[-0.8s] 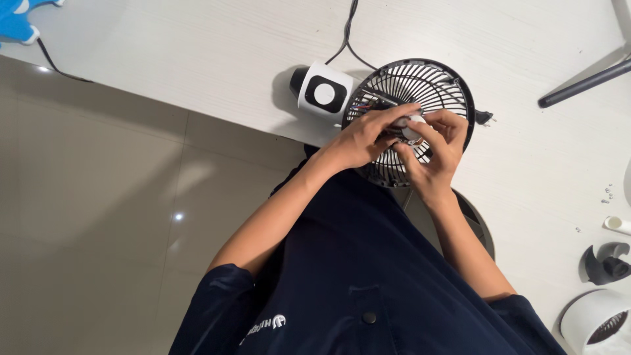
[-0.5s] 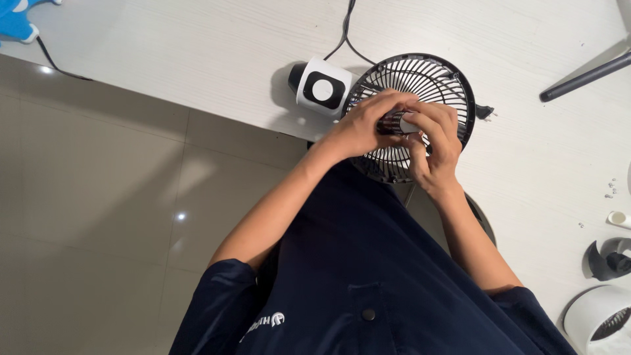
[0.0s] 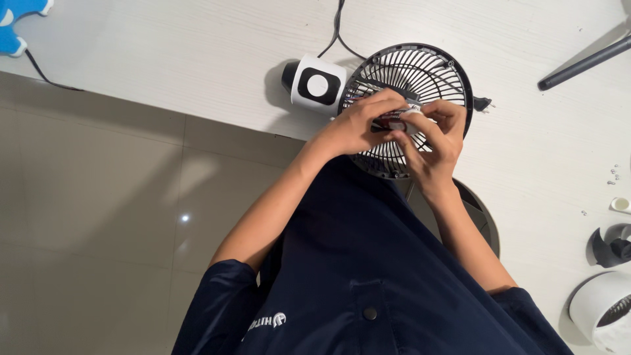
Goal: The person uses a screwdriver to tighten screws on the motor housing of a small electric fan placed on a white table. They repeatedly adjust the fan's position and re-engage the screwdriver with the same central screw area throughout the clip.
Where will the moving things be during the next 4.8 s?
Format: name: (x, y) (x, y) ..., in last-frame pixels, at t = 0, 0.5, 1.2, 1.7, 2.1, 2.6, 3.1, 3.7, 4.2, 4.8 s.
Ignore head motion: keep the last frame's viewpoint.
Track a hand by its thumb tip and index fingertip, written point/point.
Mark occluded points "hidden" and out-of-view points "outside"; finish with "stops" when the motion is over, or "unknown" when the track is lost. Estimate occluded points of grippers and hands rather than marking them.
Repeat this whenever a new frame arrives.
left hand: (402, 138)/(409, 107) (395, 126)/(410, 91) (403, 126)/(414, 94) (391, 121)/(403, 93) (396, 124)/(406, 94) (397, 125)/(401, 95) (399, 125)/(409, 100) (370, 96)/(373, 94) (397, 82)/(389, 108) (395, 89)/(372, 123)
right hand: (396, 127)/(406, 108) (408, 111)/(423, 79) (397, 123)/(414, 89) (400, 120)/(417, 93) (403, 116)/(418, 88) (412, 117)/(420, 87) (413, 127)/(423, 93) (393, 129)/(410, 102) (394, 131)/(416, 100) (398, 130)/(411, 104)

